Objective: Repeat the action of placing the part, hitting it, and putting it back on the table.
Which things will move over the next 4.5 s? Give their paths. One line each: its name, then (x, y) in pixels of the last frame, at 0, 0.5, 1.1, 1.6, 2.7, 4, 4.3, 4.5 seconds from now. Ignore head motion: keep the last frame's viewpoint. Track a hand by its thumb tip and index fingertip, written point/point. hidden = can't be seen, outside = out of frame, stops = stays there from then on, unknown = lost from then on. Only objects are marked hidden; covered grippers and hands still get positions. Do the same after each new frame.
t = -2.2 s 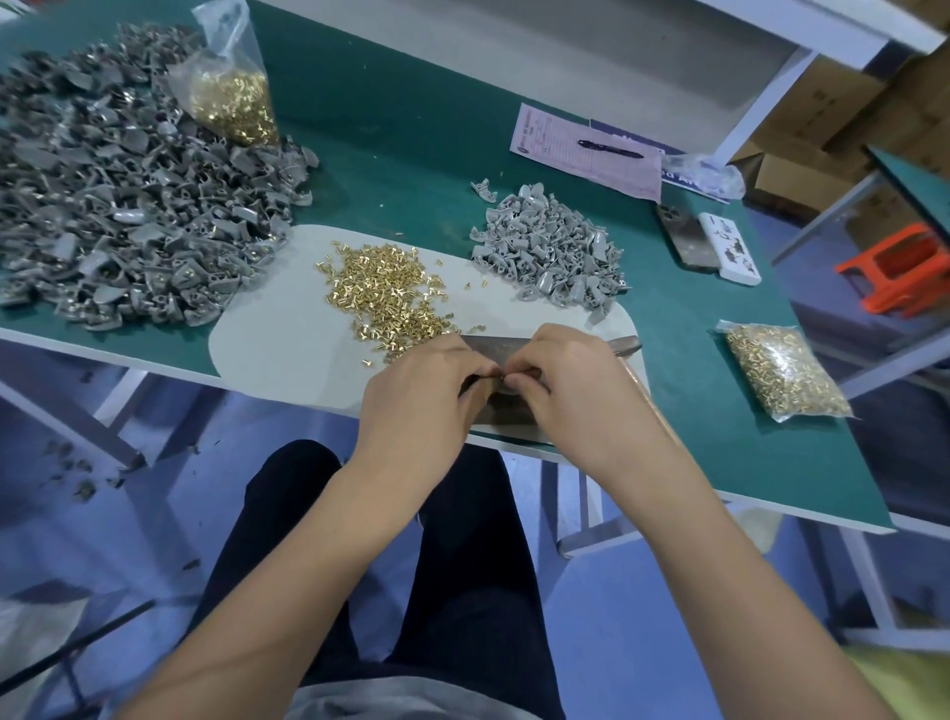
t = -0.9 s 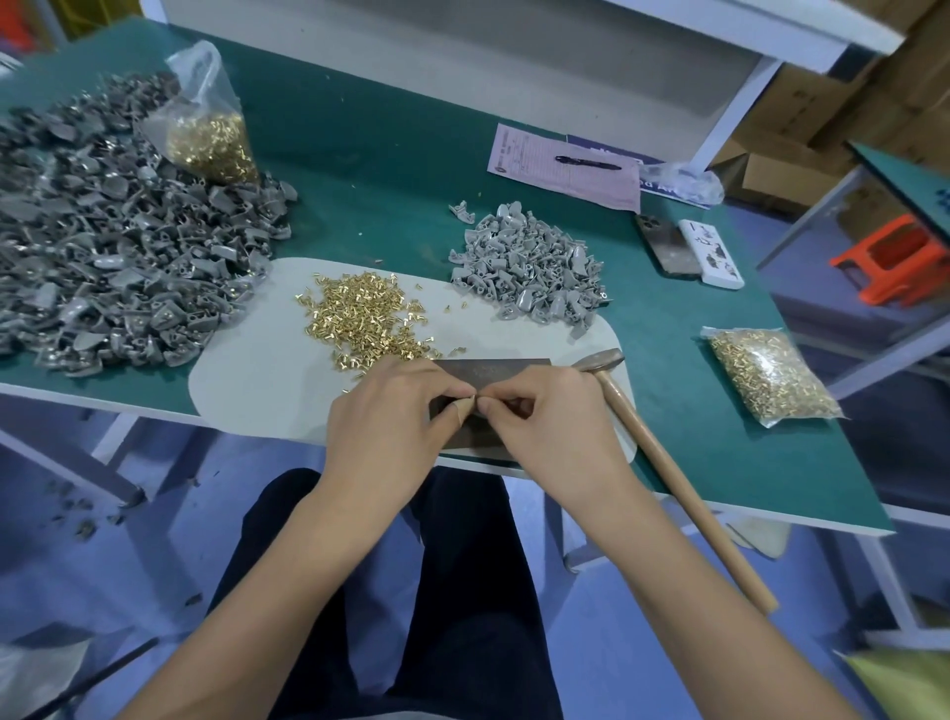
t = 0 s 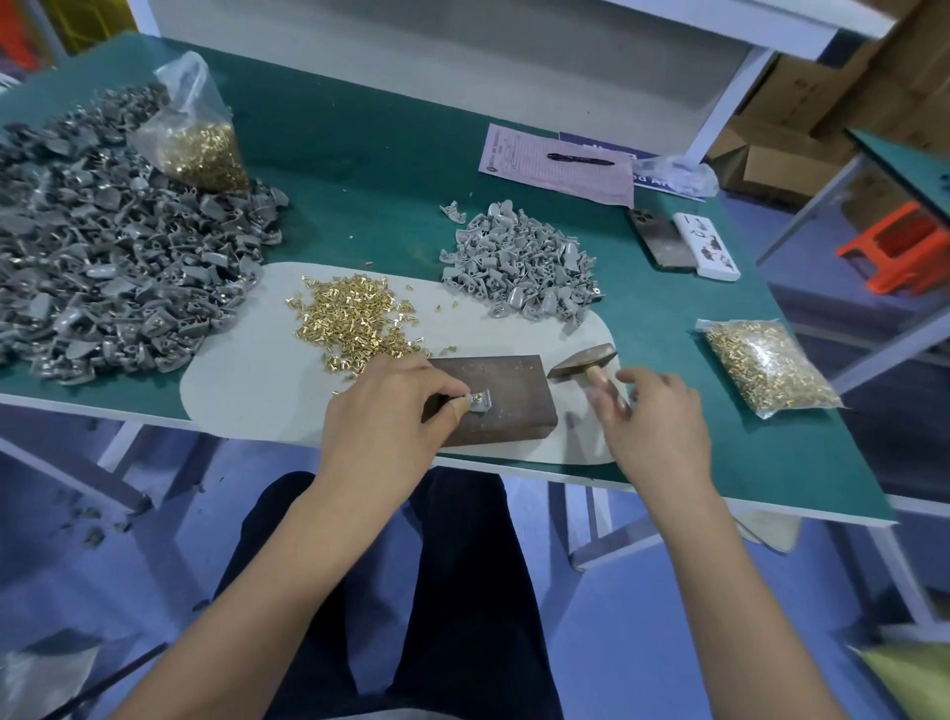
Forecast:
wooden-handled hammer: (646, 442) (627, 426) (607, 437) (630, 428) (627, 448) stops
small grey part: (479, 401) (478, 400) (478, 400) (478, 402) (159, 361) hidden hidden hidden
left hand: (464, 396)/(465, 396) (468, 390)/(469, 394) (466, 393)/(470, 392) (470, 394)/(468, 389) (134, 391)/(120, 365) (357, 337)/(362, 326) (416, 287)/(425, 277) (450, 283)/(458, 259)
right hand: (598, 389)/(616, 385) (579, 377)/(556, 361) (553, 388)/(541, 354) (586, 378)/(570, 343) (177, 350)/(171, 358) (385, 338)/(380, 337) (434, 339)/(424, 331) (435, 335)/(426, 324)

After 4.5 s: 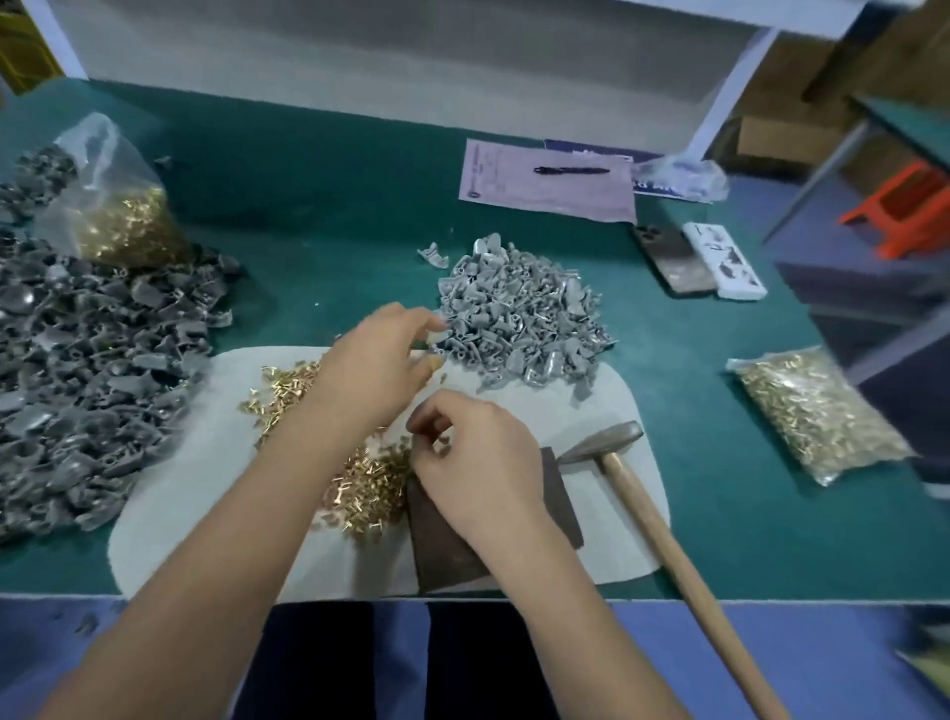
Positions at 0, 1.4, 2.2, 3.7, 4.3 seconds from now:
small grey part: hidden (440, 339) (458, 515) (460, 526) (470, 532)
left hand: (436, 356)/(443, 324) (461, 338)/(446, 357) (497, 505)/(444, 525) (447, 529)/(447, 528) (455, 528)/(451, 531)
right hand: (423, 437)/(410, 425) (480, 386)/(467, 367) (542, 502)/(530, 501) (478, 523)/(471, 540) (624, 470)/(636, 460)

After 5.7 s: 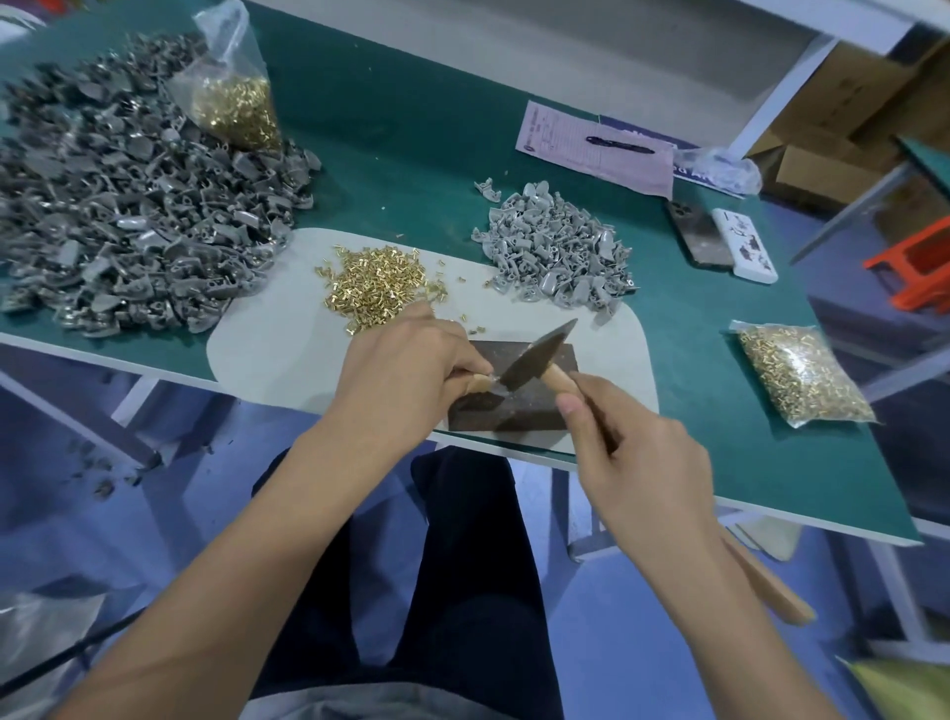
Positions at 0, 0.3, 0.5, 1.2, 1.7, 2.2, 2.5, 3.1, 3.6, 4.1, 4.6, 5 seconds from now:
wooden-handled hammer: (638, 453) (637, 441) (645, 444) (632, 411) stops
small grey part: (497, 386) (500, 386) (499, 385) (400, 340) (220, 324) (180, 279) hidden hidden hidden hidden hidden hidden
heap of loose brass rivets: (378, 288) (378, 288) (378, 288) (378, 288) (378, 288) (378, 288) (378, 288) (378, 288) (378, 288) (378, 288) (378, 288) (397, 302)
left hand: (498, 378)/(494, 368) (495, 378)/(494, 368) (497, 377)/(494, 370) (394, 353)/(397, 344) (199, 338)/(193, 314) (180, 337)/(170, 305) (308, 344)/(316, 313) (397, 343)/(404, 331) (434, 310)/(446, 307) (408, 318)/(419, 314) (396, 323)/(401, 305) (395, 317)/(391, 292)
right hand: (573, 395)/(566, 381) (588, 385)/(582, 364) (597, 385)/(593, 356) (414, 346)/(401, 333) (235, 312)/(222, 316) (190, 260)/(175, 254) (362, 299)/(364, 291) (429, 324)/(425, 329) (439, 340)/(443, 323) (438, 326)/(434, 324) (439, 336)/(442, 323) (488, 292)/(477, 276)

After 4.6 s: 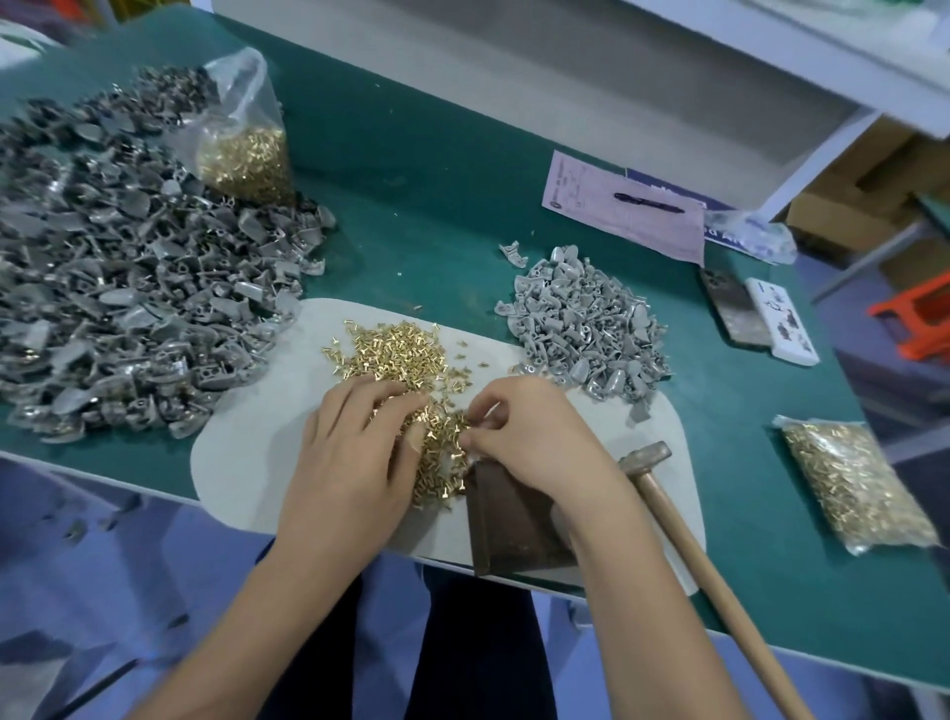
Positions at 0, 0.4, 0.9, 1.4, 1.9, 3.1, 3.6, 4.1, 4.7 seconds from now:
small grey part: hidden hidden hidden hidden hidden hidden hidden (482, 346) (499, 390)
heap of loose brass rivets: (411, 393) (416, 400) (424, 414) (418, 419) (409, 441) (407, 436) (415, 438) stops
left hand: (414, 428)/(420, 402) (413, 422)/(409, 387) (409, 357)/(402, 313) (379, 365)/(384, 330) (362, 356)/(369, 328) (391, 378)/(419, 366) (399, 354)/(409, 341) (480, 334)/(504, 317) (495, 384)/(496, 380)
right hand: (460, 436)/(465, 422) (517, 386)/(504, 363) (508, 374)/(487, 378) (433, 329)/(425, 299) (397, 388)/(399, 333) (449, 343)/(437, 330) (478, 342)/(473, 343) (550, 375)/(535, 361) (558, 372)/(542, 359)

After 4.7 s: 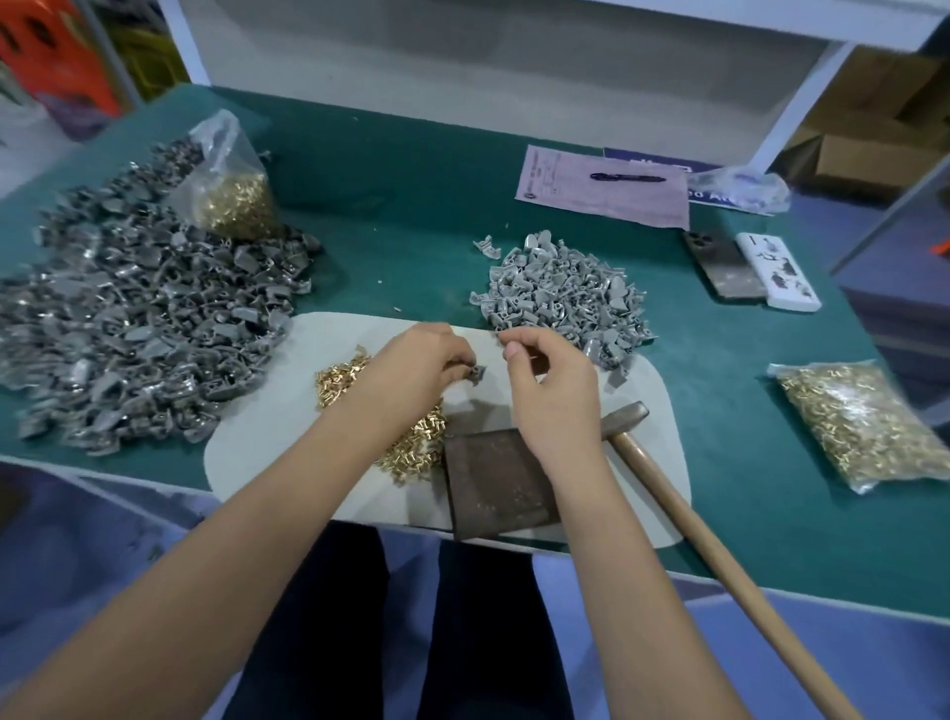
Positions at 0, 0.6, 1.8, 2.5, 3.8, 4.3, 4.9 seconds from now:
wooden-handled hammer: (698, 534) (698, 534) (698, 534) (698, 534) (698, 534) (761, 544) (770, 608)
small grey part: (473, 373) (509, 469) (557, 472) (546, 473) (545, 468) (556, 476) (560, 476)
left hand: (468, 367)/(470, 364) (500, 463)/(493, 456) (544, 467)/(541, 461) (538, 465)/(538, 464) (535, 470)/(538, 464) (538, 473)/(542, 471) (545, 473)/(542, 466)
right hand: (516, 346)/(500, 336) (545, 435)/(536, 419) (577, 462)/(574, 464) (558, 469)/(549, 469) (560, 465)/(549, 476) (672, 465)/(685, 455) (666, 501)/(651, 484)

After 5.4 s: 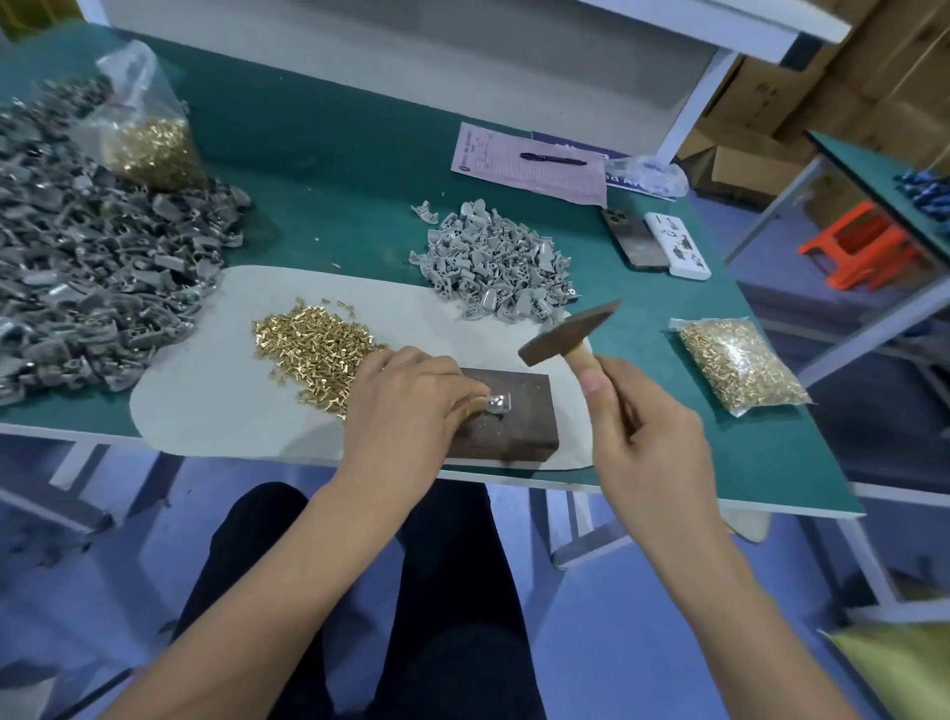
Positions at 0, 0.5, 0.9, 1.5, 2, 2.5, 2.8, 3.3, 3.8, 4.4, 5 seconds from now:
wooden-handled hammer: (638, 445) (645, 460) (638, 468) (630, 467) stops
small grey part: (499, 402) (497, 404) (487, 391) (163, 358) (130, 312) hidden hidden hidden hidden hidden hidden
small grey part: hidden hidden hidden hidden hidden hidden hidden hidden (479, 313) (486, 304) (488, 409)
left hand: (487, 398)/(487, 393) (485, 397)/(485, 391) (464, 397)/(468, 389) (142, 365)/(147, 365) (106, 323)/(97, 301) (300, 383)/(300, 361) (311, 354)/(310, 340) (419, 326)/(424, 317) (471, 309)/(473, 306) (478, 313)/(477, 310) (487, 403)/(480, 397)
right hand: (590, 378)/(576, 370) (588, 396)/(580, 372) (579, 394)/(569, 373) (174, 353)/(168, 356) (152, 308)/(139, 307) (359, 354)/(355, 328) (364, 358)/(349, 352) (501, 311)/(498, 319) (530, 351)/(529, 351) (541, 373)/(547, 359) (513, 390)/(508, 378)

